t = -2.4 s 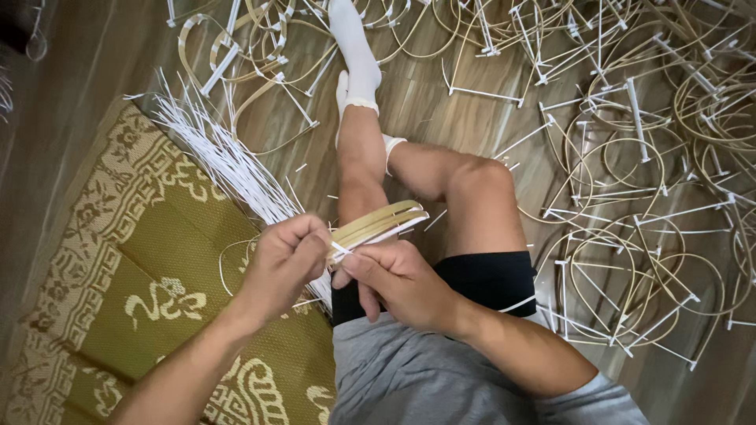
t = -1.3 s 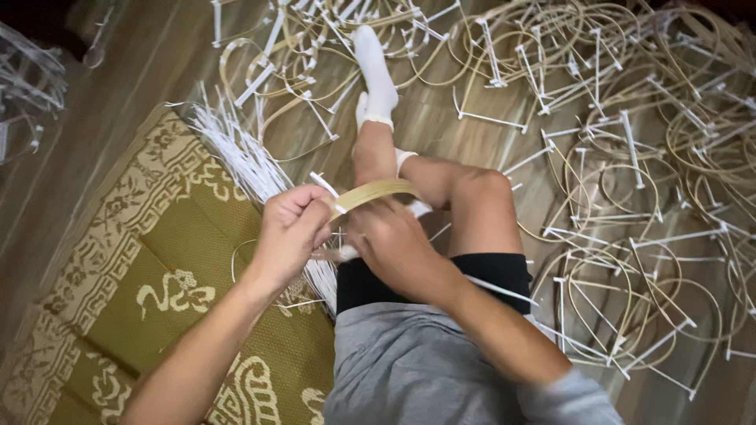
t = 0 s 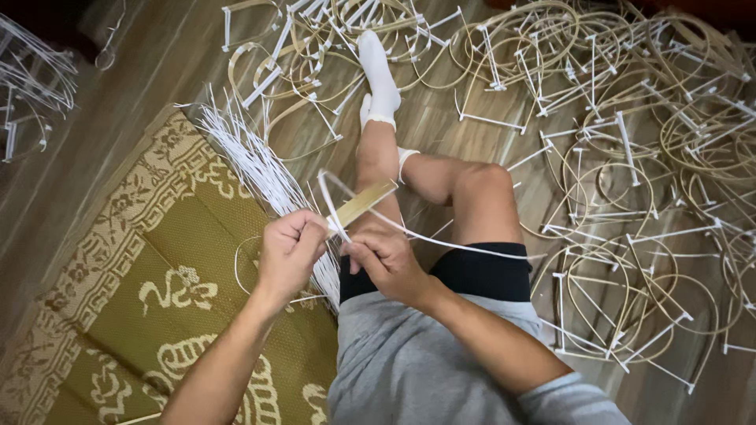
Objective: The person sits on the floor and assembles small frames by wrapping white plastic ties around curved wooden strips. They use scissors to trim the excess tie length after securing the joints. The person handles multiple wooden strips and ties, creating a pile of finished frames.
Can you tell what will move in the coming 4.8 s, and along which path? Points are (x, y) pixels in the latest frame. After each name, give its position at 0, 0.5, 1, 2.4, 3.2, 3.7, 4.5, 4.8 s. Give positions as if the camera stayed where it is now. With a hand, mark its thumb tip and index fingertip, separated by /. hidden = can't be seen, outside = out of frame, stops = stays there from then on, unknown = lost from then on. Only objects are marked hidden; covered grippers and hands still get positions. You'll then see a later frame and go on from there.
curved wooden frame with white crossbars: (360, 207) (359, 203) (366, 213) (381, 206) (407, 249) (378, 234) (323, 197) (327, 183)
long white plastic tie: (408, 233) (415, 216) (405, 196) (371, 248) (459, 263) (466, 256) (395, 211) (399, 208)
left hand: (320, 224)/(328, 238) (321, 221)/(329, 233) (331, 230)/(333, 246) (352, 226)/(356, 237) (362, 264)/(368, 279) (362, 275)/(373, 282) (358, 272)/(350, 273) (357, 262)/(351, 265)
right hand: (352, 245)/(346, 251) (361, 252)/(353, 256) (356, 259)/(350, 260) (388, 262)/(379, 272) (344, 226)/(349, 215) (365, 268)/(362, 247) (392, 306)/(389, 309) (393, 292)/(395, 293)

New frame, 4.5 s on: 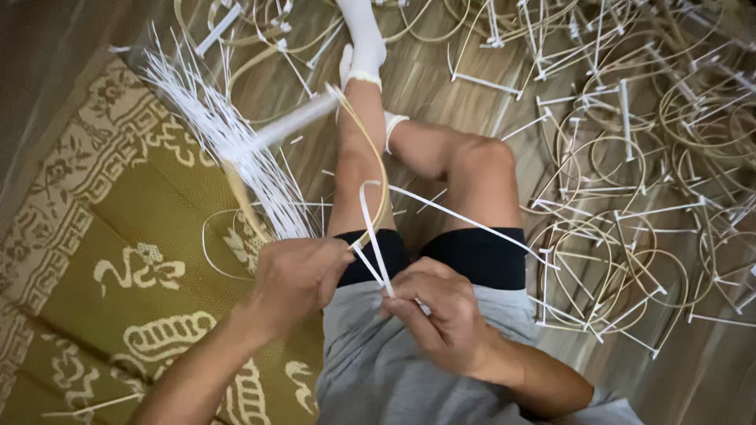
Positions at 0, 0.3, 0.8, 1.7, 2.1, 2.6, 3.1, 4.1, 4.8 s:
curved wooden frame with white crossbars: (307, 171) (313, 157) (309, 150) (363, 209) (374, 194) (369, 196) (369, 194) (279, 140) (358, 199)
long white plastic tie: (396, 191) (399, 186) (360, 204) (396, 290) (463, 244) (463, 250) (333, 155) (365, 231) (351, 261)
left hand: (351, 257)/(341, 259) (351, 250)/(343, 252) (276, 158)/(285, 166) (356, 228)/(340, 242) (348, 209)/(354, 231) (344, 206)/(349, 225) (345, 216)/(353, 227) (232, 137)/(231, 149) (321, 219)/(320, 232)
right hand: (393, 300)/(389, 304) (392, 282)/(395, 284) (403, 267)/(402, 248) (374, 258)/(376, 261) (340, 173)/(335, 174) (352, 246)/(348, 226) (332, 196)/(329, 195) (398, 319)/(377, 293) (328, 205)/(323, 204)

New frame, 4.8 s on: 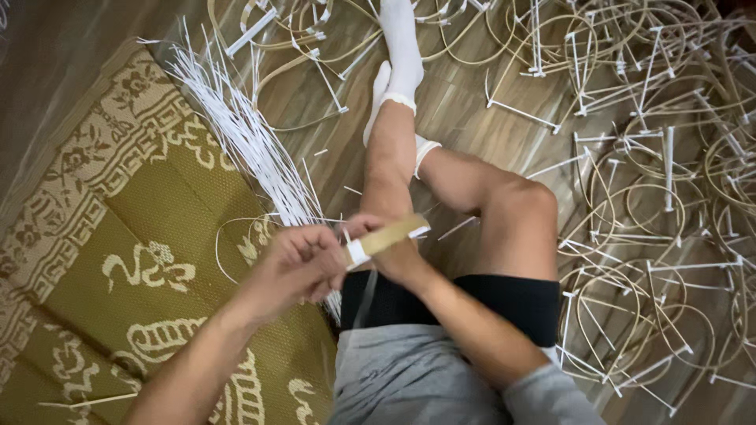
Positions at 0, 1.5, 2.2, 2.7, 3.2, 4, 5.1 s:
long white plastic tie: (367, 295) (350, 326) (400, 358) (367, 275) (360, 273) (351, 306) (367, 184)
left hand: (343, 259)/(341, 272) (350, 234)/(350, 257) (355, 248)/(367, 257) (345, 237)/(349, 257) (346, 232)/(339, 257) (357, 266)/(358, 281) (343, 237)/(350, 255)
right hand: (348, 234)/(342, 232) (382, 219)/(372, 200) (356, 258)/(389, 268) (367, 285)/(368, 326) (359, 294)/(355, 282) (340, 210)/(333, 214) (395, 270)/(383, 264)

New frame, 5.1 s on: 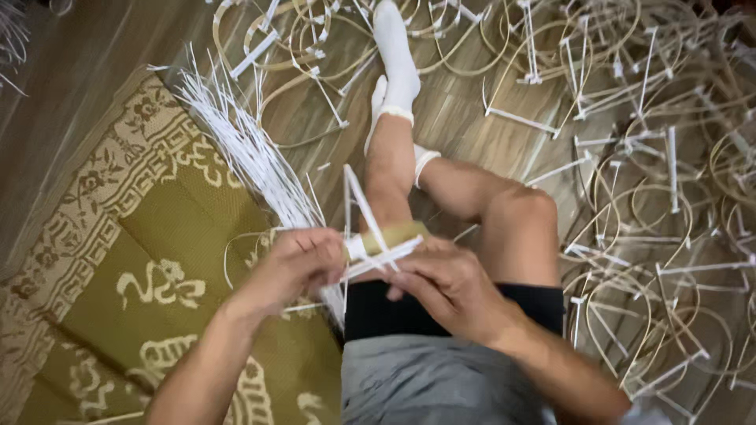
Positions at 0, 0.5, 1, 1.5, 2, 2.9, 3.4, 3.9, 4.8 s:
long white plastic tie: (358, 195) (370, 196) (391, 197) (371, 168) (372, 170) (371, 224) (394, 197) (447, 170) (415, 224)
left hand: (339, 247)/(347, 264) (339, 247)/(353, 258) (378, 245)/(364, 230) (391, 254)/(374, 244) (388, 261)/(375, 248) (382, 268)/(359, 242) (390, 261)/(380, 242) (373, 260)/(363, 257) (358, 249)/(364, 266)
right hand: (387, 277)/(376, 271) (391, 262)/(386, 261) (395, 251)/(389, 253) (408, 217)/(412, 199) (376, 235)/(380, 237) (363, 215)/(362, 198) (412, 257)/(429, 222) (394, 277)/(388, 270) (373, 299)/(360, 295)

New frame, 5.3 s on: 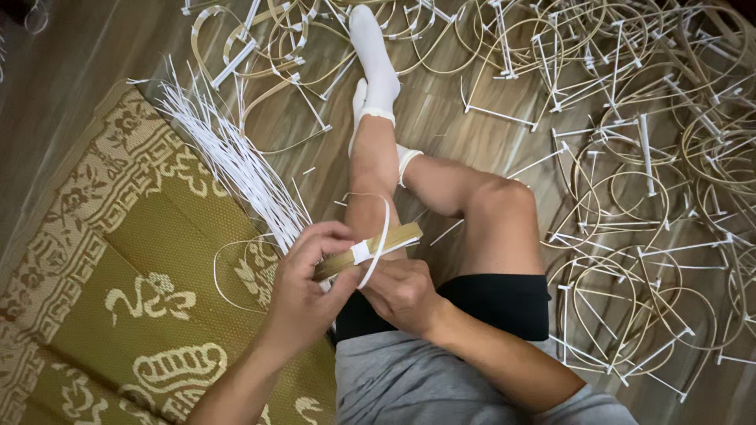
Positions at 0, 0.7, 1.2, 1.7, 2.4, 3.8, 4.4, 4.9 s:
curved wooden frame with white crossbars: (372, 248) (384, 260) (385, 262) (378, 251) (387, 250) (402, 266) (400, 291) (402, 283)
long white plastic tie: (386, 218) (373, 262) (349, 222) (348, 264) (425, 223) (582, 283) (617, 279) (525, 363)
left hand: (354, 264)/(349, 250) (364, 275)/(358, 257) (367, 278)/(357, 264) (357, 263)/(339, 238) (374, 262)/(362, 247) (388, 281)/(381, 258) (413, 301)/(407, 281) (397, 292)/(385, 273)
right hand: (362, 279)/(358, 272) (369, 207)/(373, 202) (351, 250)/(339, 220) (393, 310)/(374, 271) (440, 185)/(427, 186) (488, 219)/(484, 211) (413, 268)/(405, 250) (444, 293)/(442, 284)

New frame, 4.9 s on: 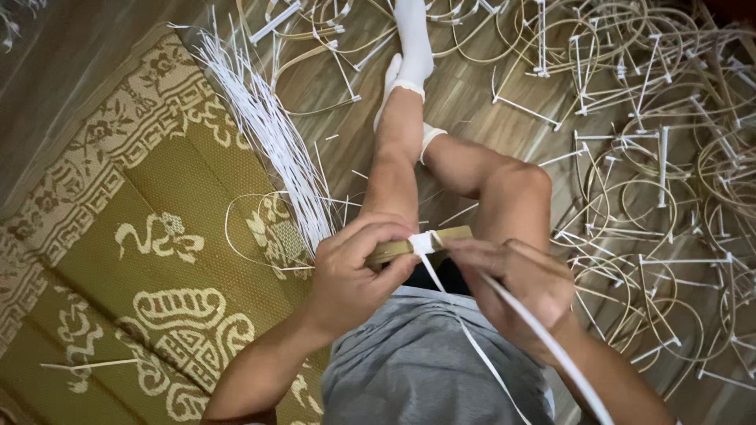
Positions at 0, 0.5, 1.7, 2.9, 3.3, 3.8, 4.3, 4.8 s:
curved wooden frame with white crossbars: (419, 244) (407, 239) (410, 242) (418, 244) (413, 245) (413, 246) (399, 278) (412, 281)
long white plastic tie: (532, 325) (478, 349) (466, 358) (462, 347) (462, 346) (455, 346) (439, 338) (438, 216)
left hand: (413, 254)/(405, 233) (391, 260)/(383, 241) (401, 266)/(392, 246) (408, 270)/(399, 249) (404, 266)/(396, 246) (401, 272)/(394, 250) (404, 287)/(398, 263) (400, 294)/(396, 271)
right hand: (459, 258)/(459, 247) (440, 288)/(439, 277) (426, 280)/(436, 282) (430, 282)/(433, 267) (427, 274)/(443, 268) (421, 270)/(436, 269) (430, 262)/(431, 236) (439, 185)/(444, 174)

